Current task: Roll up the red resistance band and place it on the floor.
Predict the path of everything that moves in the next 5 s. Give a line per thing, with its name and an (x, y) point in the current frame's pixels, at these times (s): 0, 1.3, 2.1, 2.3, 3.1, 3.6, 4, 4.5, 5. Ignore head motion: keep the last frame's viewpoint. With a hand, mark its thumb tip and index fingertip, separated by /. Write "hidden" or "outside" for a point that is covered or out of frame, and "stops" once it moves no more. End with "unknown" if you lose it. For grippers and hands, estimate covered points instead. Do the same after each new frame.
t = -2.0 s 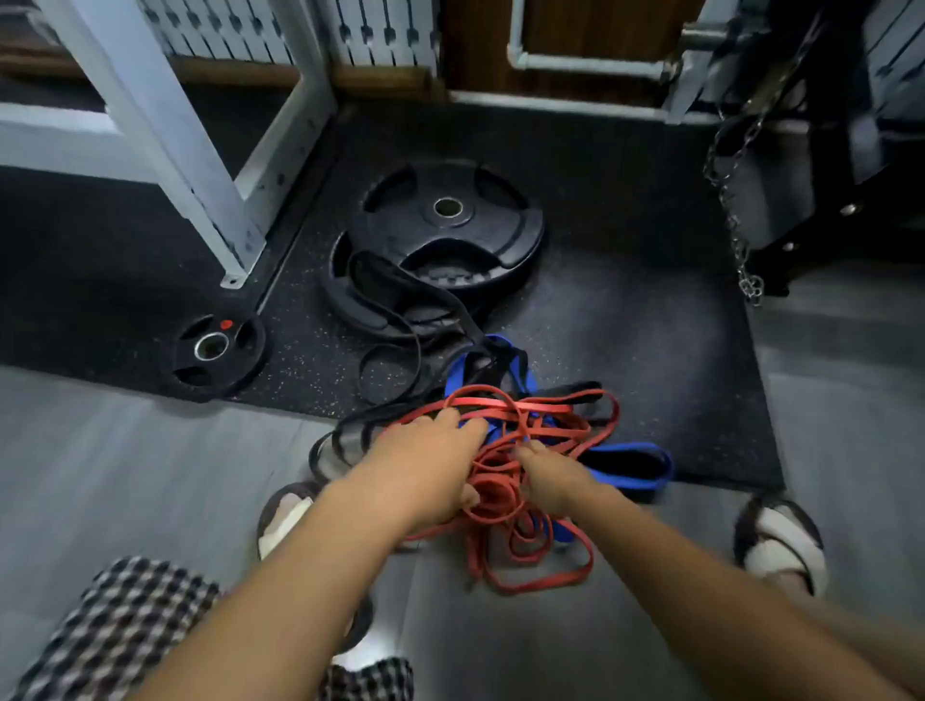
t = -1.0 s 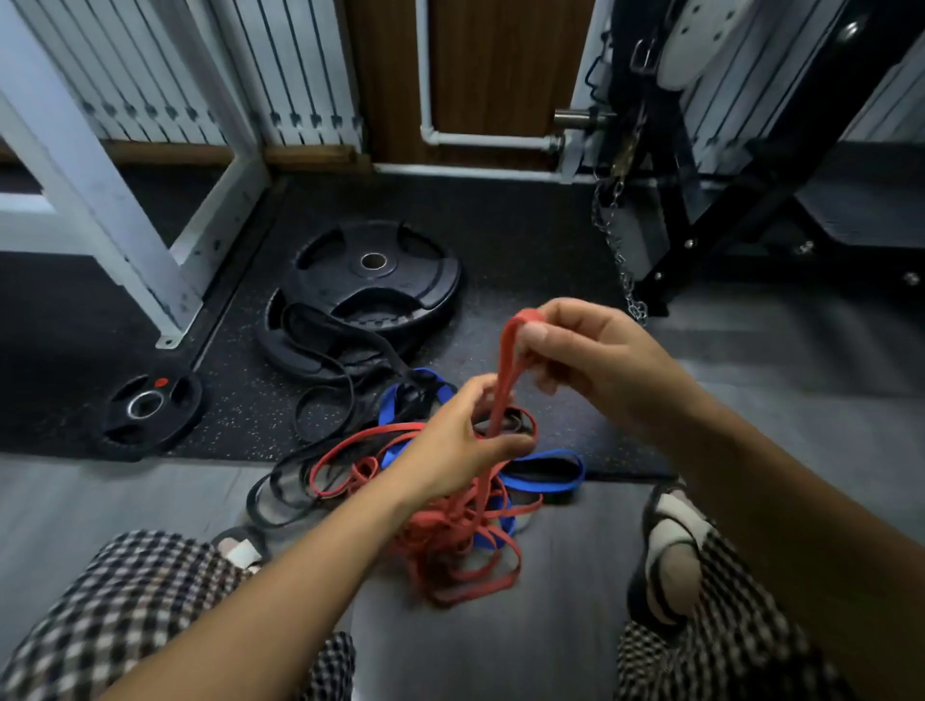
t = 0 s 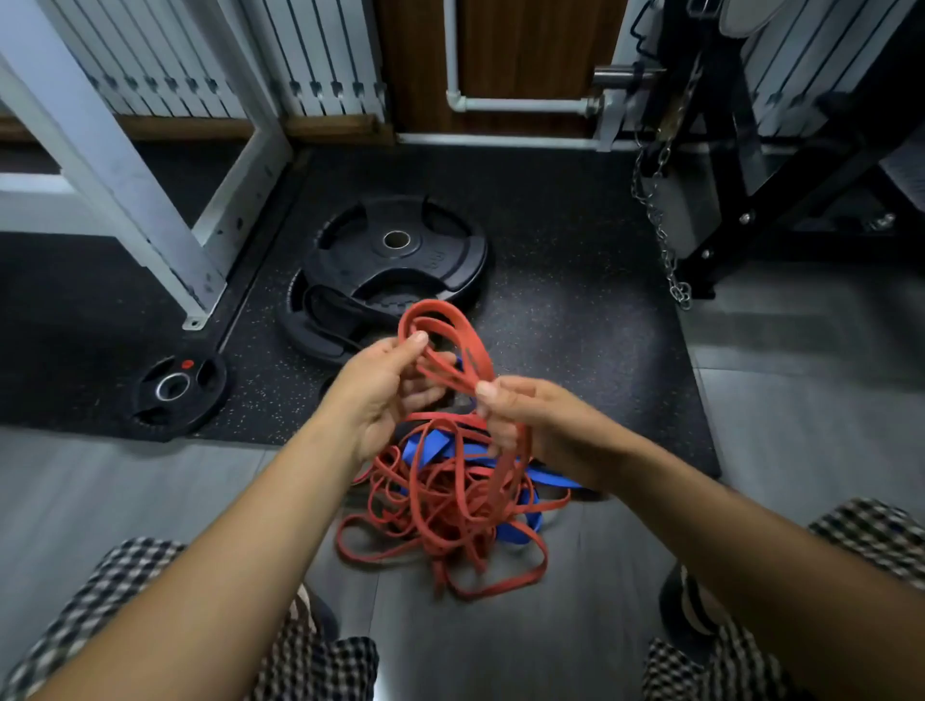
red resistance band: (455, 369) (694, 332) (729, 451) stops
red resistance band: hidden hidden hidden hidden (460, 454) (550, 364) (505, 398) (542, 381) (589, 349)
left hand: (429, 326)/(442, 339) (500, 415)/(492, 399) (535, 471)/(523, 445) (489, 481)/(476, 445) (441, 465)/(419, 382) (524, 444)/(515, 447) (513, 353)/(527, 344) (538, 404)/(522, 379) (519, 399)/(508, 391)
right hand: (472, 375)/(484, 415) (668, 314)/(672, 306) (743, 391)/(803, 366) (594, 443)/(601, 431) (471, 429)/(474, 419) (672, 225)/(688, 194) (488, 460)/(483, 389) (537, 336)/(536, 346) (619, 308)/(630, 296)

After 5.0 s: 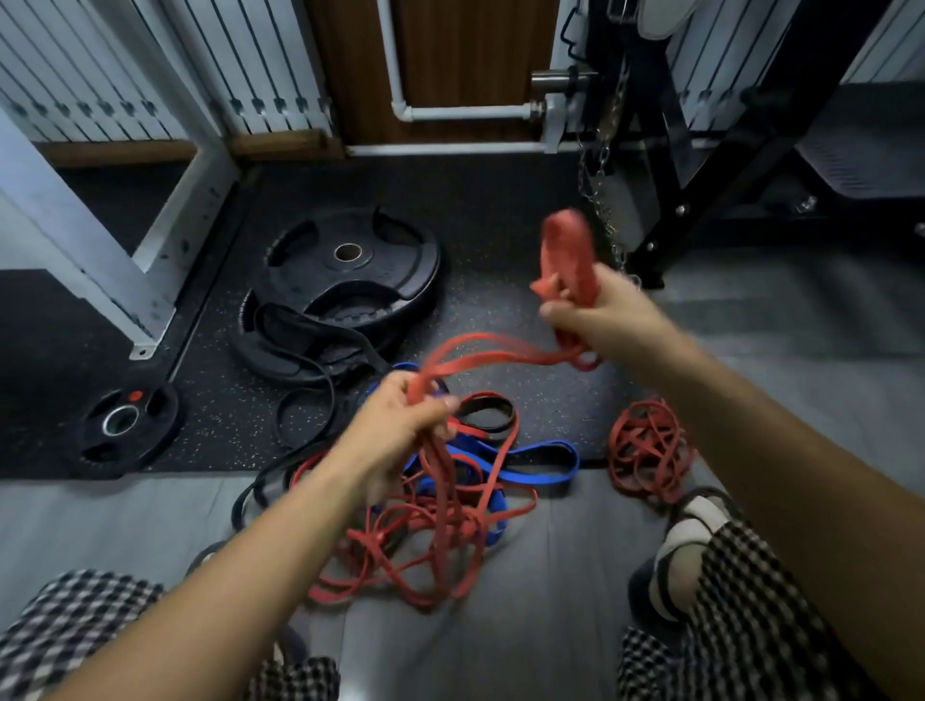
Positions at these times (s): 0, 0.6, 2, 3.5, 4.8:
red resistance band: (528, 347) (460, 363) (483, 405) (669, 444) hidden
red resistance band: hidden hidden hidden (411, 432) (392, 416)
left hand: (455, 402)/(441, 395) (417, 337)/(436, 340) (472, 388)/(471, 373) (473, 495)/(464, 474) (411, 454)/(391, 381)
right hand: (541, 305)/(547, 293) (471, 386)/(472, 372) (477, 439)/(475, 405) (701, 389)/(735, 350) (370, 376)/(365, 376)

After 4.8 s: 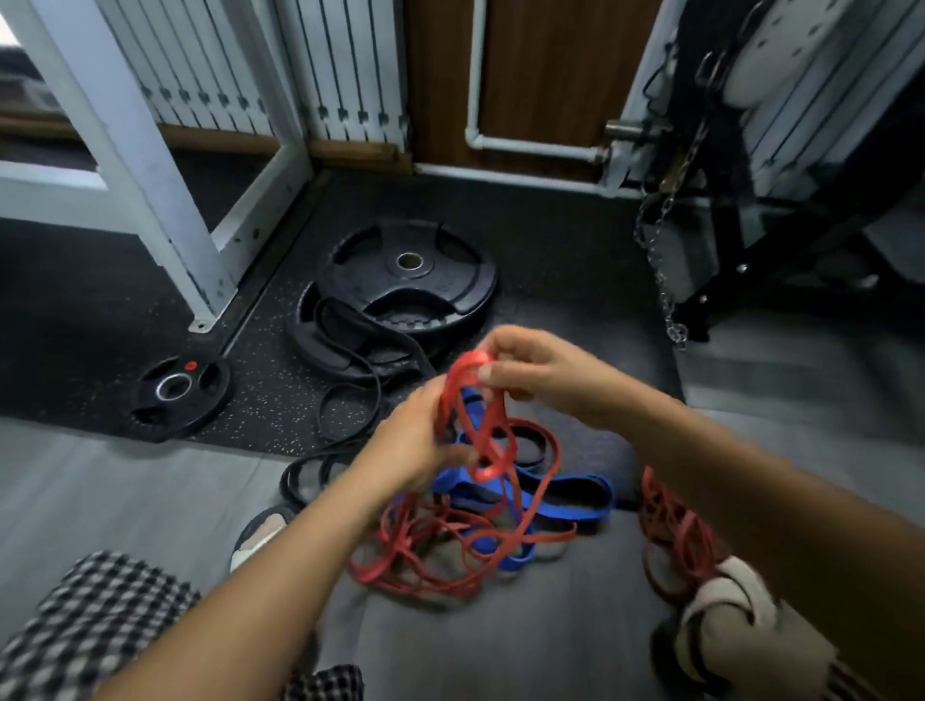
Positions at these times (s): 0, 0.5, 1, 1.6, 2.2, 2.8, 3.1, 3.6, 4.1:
red resistance band: (474, 419) (589, 332) (569, 410) (796, 342) (654, 506) (654, 506) (654, 506) hidden hidden
red resistance band: (484, 542) (484, 542) (484, 542) (484, 542) (484, 542) (499, 530) (483, 523) (577, 418) (645, 463)
left hand: (492, 458)/(474, 386) (532, 383)/(539, 375) (523, 306)/(544, 327) (562, 464)/(546, 454) (527, 495)/(515, 457) (479, 509)/(480, 465) (470, 503)/(468, 462) (585, 508)/(561, 372) (607, 481)/(617, 467)
right hand: (474, 377)/(476, 375) (721, 310)/(733, 302) (546, 383)/(559, 394) (824, 341)/(845, 340) (645, 490)/(652, 490) (499, 530)/(519, 527) (489, 525)/(490, 516) (603, 407)/(624, 394) (731, 401)/(735, 388)

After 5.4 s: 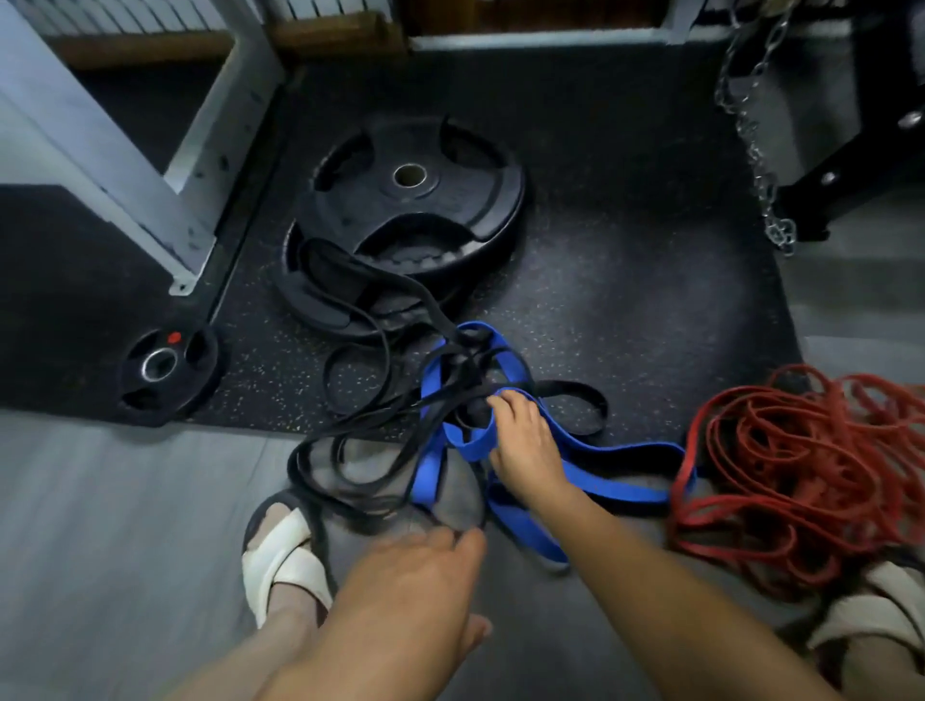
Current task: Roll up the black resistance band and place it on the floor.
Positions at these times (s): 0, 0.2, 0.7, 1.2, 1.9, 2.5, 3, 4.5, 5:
black resistance band: (387, 441) (387, 441) (387, 441) (436, 447) (828, 405) (889, 354) (625, 403) (719, 323) (641, 436)
left hand: (493, 591)/(489, 506) (477, 597)/(475, 512) (463, 609)/(463, 518) (476, 558)/(476, 498) (536, 571)/(523, 462) (717, 509)/(730, 495) (622, 350)/(651, 357) (607, 434)/(508, 324) (741, 501)/(699, 465)
right hand: (500, 440)/(489, 394) (447, 419)/(425, 384) (457, 438)/(424, 408) (487, 443)/(490, 426) outside unknown

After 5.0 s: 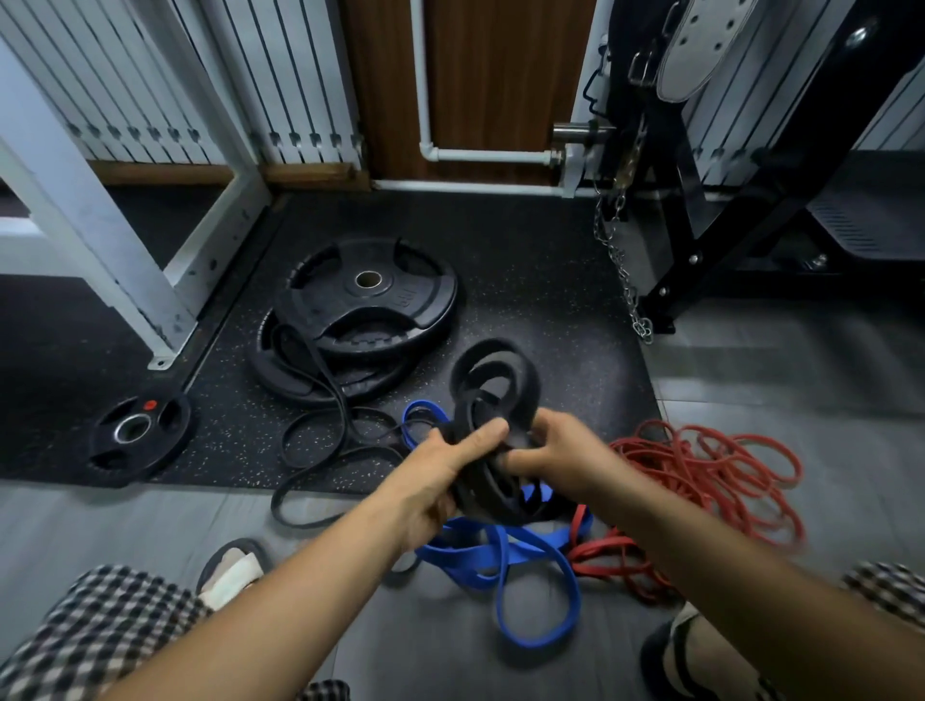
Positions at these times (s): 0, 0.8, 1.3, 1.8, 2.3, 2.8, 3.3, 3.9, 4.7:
black resistance band: (494, 426) (184, 453) (182, 526) stops
black resistance band: (340, 426) (340, 426) (340, 426) (339, 401) (424, 340) (600, 327) (560, 293) (561, 400) (315, 508)
left hand: (510, 428)/(515, 432) (200, 462)/(170, 436) (314, 472)/(302, 447) (337, 414)/(338, 406) (437, 296)/(434, 283) (685, 219)/(711, 171) outside (580, 442)/(564, 355) (272, 535)/(251, 519)
right hand: (498, 461)/(490, 437) (450, 484)/(446, 480) unknown

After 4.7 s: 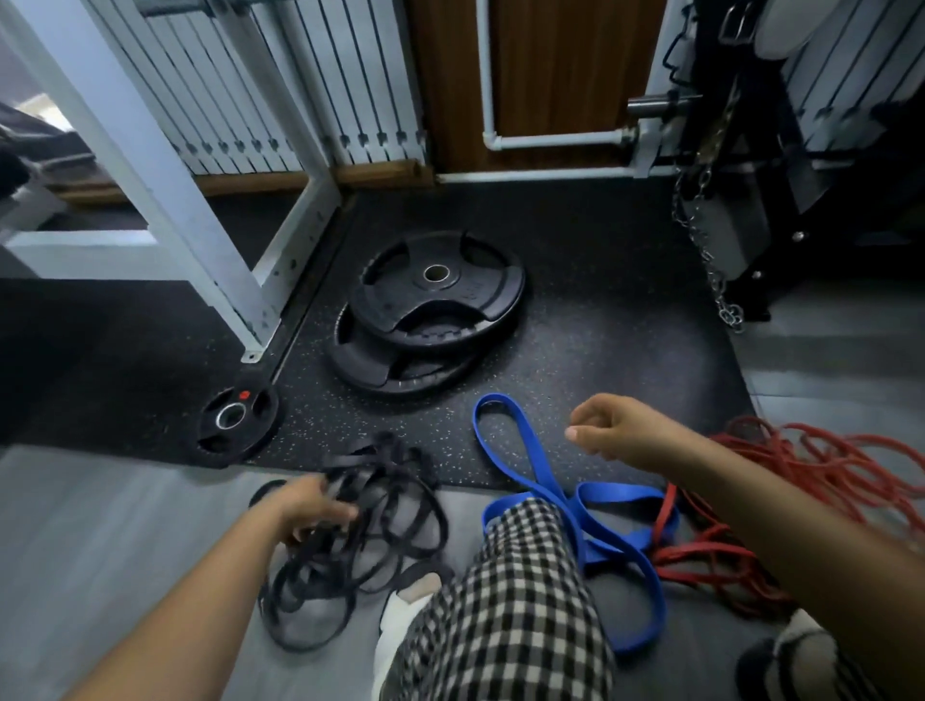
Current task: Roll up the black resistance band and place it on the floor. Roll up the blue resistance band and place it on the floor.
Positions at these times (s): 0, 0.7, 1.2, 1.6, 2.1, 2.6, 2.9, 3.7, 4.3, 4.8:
blue resistance band: (585, 520) (569, 533) (548, 471) (615, 367) (586, 401) (605, 368) (620, 420) (676, 416) (648, 443) (608, 444)
left hand: (361, 520)/(340, 504) (521, 415)/(502, 378) (512, 421)/(503, 367) (663, 361)/(663, 295) (616, 330)/(629, 277) (646, 324)/(617, 274) (672, 355)/(630, 319) (661, 373)/(633, 359) (635, 344)/(640, 364) (639, 336)/(631, 318)
right hand: (559, 434)/(564, 426) (560, 558)/(592, 523) (588, 409)/(574, 402) (723, 308)/(692, 274) (613, 401)/(608, 327) (649, 392)/(655, 357) (683, 301)/(701, 320) (763, 340)/(788, 364) (653, 345)/(667, 358) (626, 394)/(627, 350)

